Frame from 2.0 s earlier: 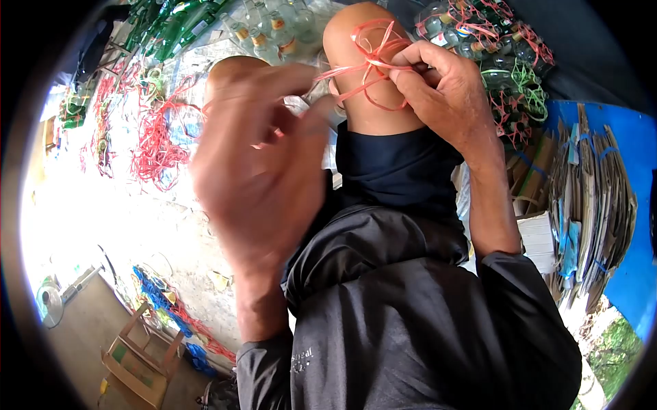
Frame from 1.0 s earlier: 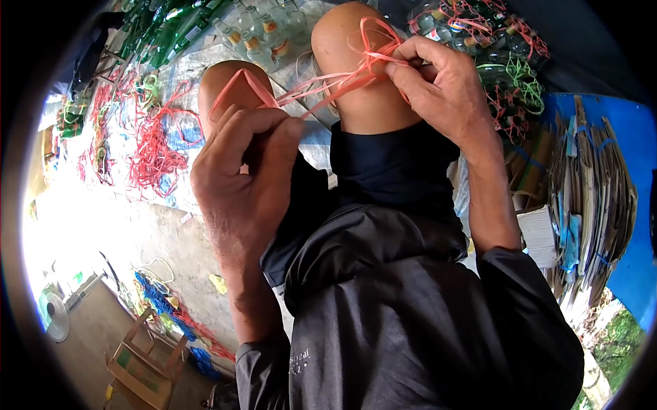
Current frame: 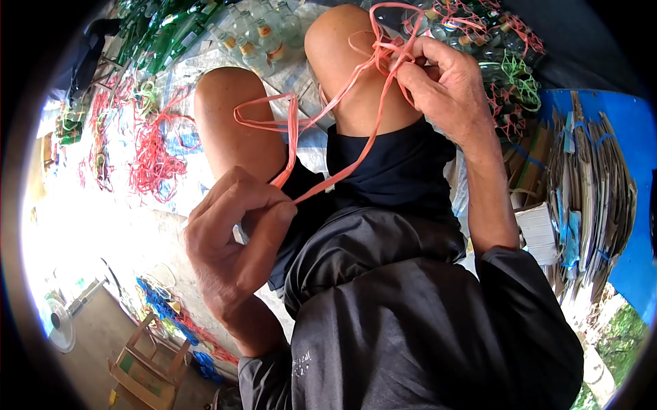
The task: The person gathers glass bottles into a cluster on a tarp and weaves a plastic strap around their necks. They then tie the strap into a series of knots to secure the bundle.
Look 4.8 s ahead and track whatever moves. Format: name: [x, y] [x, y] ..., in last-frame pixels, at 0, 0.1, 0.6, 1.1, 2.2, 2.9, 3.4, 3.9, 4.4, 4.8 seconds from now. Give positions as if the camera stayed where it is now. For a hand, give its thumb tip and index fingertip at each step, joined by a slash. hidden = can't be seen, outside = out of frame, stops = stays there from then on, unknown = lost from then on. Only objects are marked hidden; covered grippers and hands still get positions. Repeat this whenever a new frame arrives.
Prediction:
red plastic strap: [334, 102] [335, 104] [327, 112] [328, 123] [315, 119] [299, 119] [289, 132] [292, 130] [311, 59] [330, 40]
left hand: [283, 208]/[279, 203] [284, 225]/[275, 217] [242, 250]/[234, 236] [228, 247]/[223, 243] [175, 262]/[176, 268] [135, 244]/[139, 250] [114, 248]/[115, 240] [88, 266]/[89, 240] [77, 247]/[79, 223] [84, 215]/[86, 196]
right hand: [393, 63]/[392, 62] [391, 62]/[395, 63] [398, 62]/[395, 57] [408, 69]/[407, 69] [420, 56]/[410, 73] [431, 62]/[419, 68] [438, 80]/[425, 71] [420, 75]/[410, 64] [471, 43]/[460, 44] [505, 40]/[501, 37]

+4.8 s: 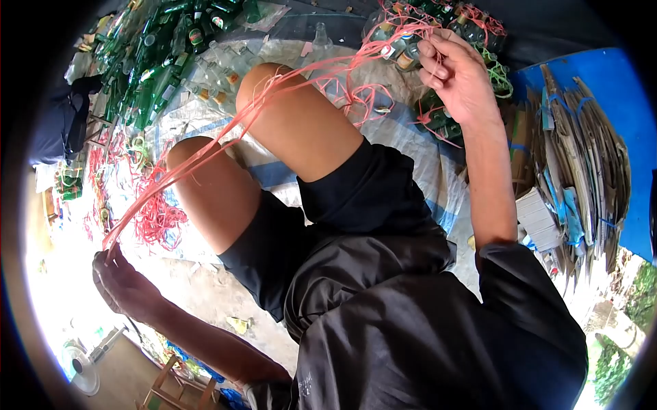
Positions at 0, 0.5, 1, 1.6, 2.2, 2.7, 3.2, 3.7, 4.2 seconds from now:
red plastic strap: [262, 100] [282, 106] [298, 112] [256, 137] [332, 92] [322, 98] [308, 102] [313, 108] [290, 105]
left hand: [99, 270]/[99, 254] [111, 218]/[110, 206] [142, 210]/[135, 196] [366, 102]/[354, 84] [351, 105]/[354, 112] [336, 107]/[339, 101] [324, 111]/[325, 124] [330, 120]/[330, 127] [314, 117]/[321, 111]
right hand: [436, 39]/[430, 38] [486, 29]/[469, 15] [487, 24]/[470, 11] [419, 1]/outside [369, 48]/[351, 45] [359, 103]/[344, 106] [388, 76]/[384, 67] [350, 122]/[340, 107] [381, 120]/[372, 123]

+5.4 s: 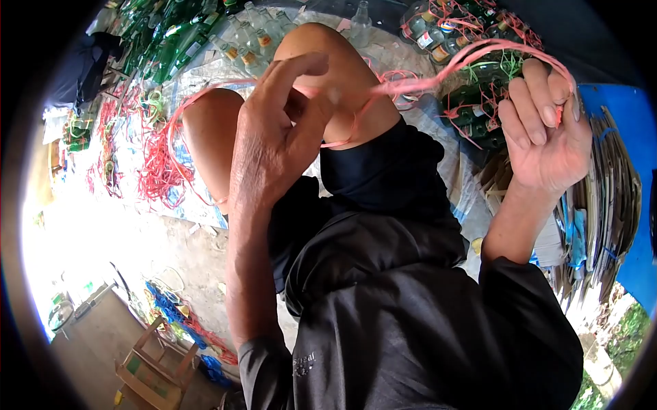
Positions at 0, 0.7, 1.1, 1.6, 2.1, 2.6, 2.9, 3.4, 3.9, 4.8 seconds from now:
red plastic strap: [385, 89] [325, 112] [291, 155] [280, 180] [327, 199] [529, 128] [500, 86] [440, 122] [430, 124] [430, 124]
red plastic strap: [400, 78] [400, 78] [400, 78] [400, 78] [400, 78] [400, 78] [400, 78] [400, 78] [400, 78] [367, 24]
left hand: [333, 94]/[323, 67] [238, 105]/[275, 88] [222, 95]/[256, 76] [236, 98]/[286, 110] [412, 248]/[399, 252] [418, 177]/[421, 156] [410, 84]/[408, 73] [375, 34]/[380, 28] [305, 0]/outside [281, 4]/[288, 5]
right hand: [576, 103]/[560, 109] [569, 274]/[556, 261] [416, 310]/[411, 303] [366, 196]/[351, 176] [300, 153]/[282, 147] [596, 68]/[582, 53] [576, 91]/[571, 84] [476, 144]/[478, 147] [433, 189]/[436, 179] [402, 99]/[399, 95]

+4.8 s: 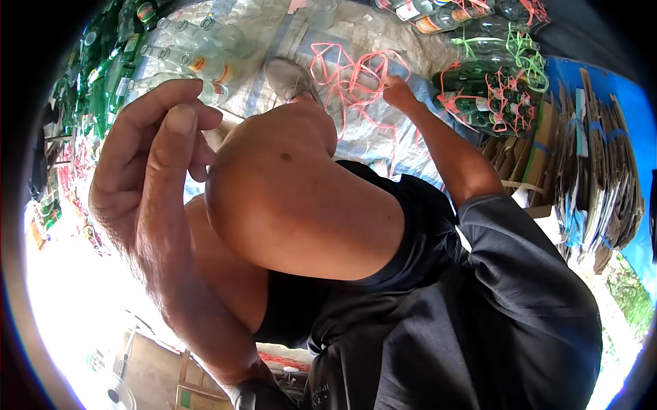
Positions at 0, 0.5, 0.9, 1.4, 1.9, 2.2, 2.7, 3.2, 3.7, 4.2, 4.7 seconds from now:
red plastic strap: [364, 72] [378, 77] [440, 94] [517, 134] [525, 142] [452, 221] [468, 208] [491, 174] [529, 196] [544, 241] [533, 292]
left hand: [176, 110]/[192, 84] [191, 109]/[201, 89] [217, 99]/[220, 79] [230, 114]/[229, 82] [502, 177]/[496, 89] [547, 113]/[516, 94] [529, 58]/[519, 76] [598, 110]/[584, 119] [473, 109]/[436, 73] [478, 152]/[454, 123] [460, 136]/[448, 126]
right hand: [385, 87]/[380, 80] [407, 81]/[407, 71] [457, 71]/[455, 53] [537, 74]/[538, 48] [619, 110]/[619, 72] unknown

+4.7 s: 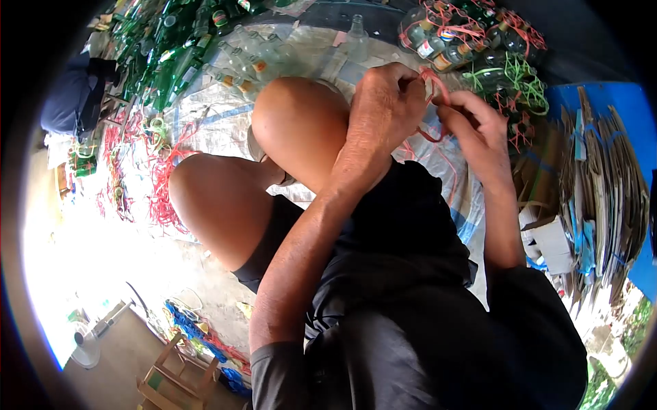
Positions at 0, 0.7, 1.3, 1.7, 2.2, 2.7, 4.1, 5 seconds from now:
red plastic strap: [436, 90] [510, 101] [541, 138] [553, 178] [456, 66] [448, 151] [357, 269] [361, 261]
left hand: [415, 82]/[413, 85] [412, 79]/[411, 83] [417, 89]/[414, 91] [422, 91]/[420, 91] [448, 126]/[485, 104] [412, 148]/[418, 127] [295, 315]/[297, 307] [296, 311]/[303, 305]
right hand: [442, 110]/[438, 101] [625, 198]/[601, 159] unknown

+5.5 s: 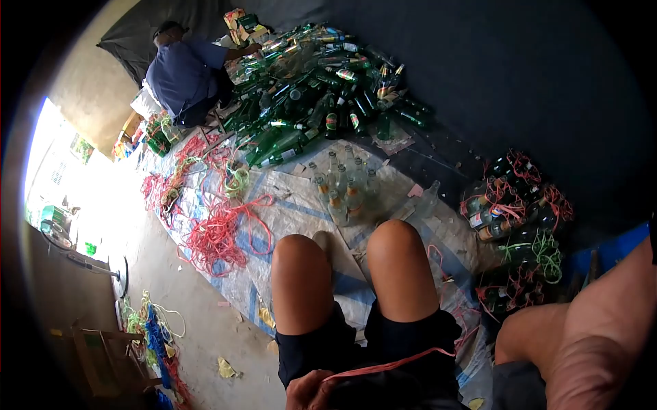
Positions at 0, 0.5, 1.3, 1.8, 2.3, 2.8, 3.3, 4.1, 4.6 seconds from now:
red plastic strap: [395, 364] [395, 361] [365, 360] [369, 338] [365, 328] [359, 326] [375, 323] [394, 317] [388, 318]
left hand: [335, 378]/[340, 376] [340, 374]/[340, 374] [350, 363]/[352, 357] [365, 352]/[367, 346] [342, 337]/[353, 345] [332, 331]/[338, 338] [347, 334]/[348, 335] [360, 320]/[359, 326] [355, 319]/[355, 326]
right hand: [585, 209]/[590, 175] [582, 208]/[586, 175] [353, 352]/[348, 313] [380, 337]/[381, 338] [388, 320]/[391, 322] [387, 321]/[393, 321] [404, 318]/[406, 315] [424, 318]/[424, 315] [422, 321]/[423, 319]

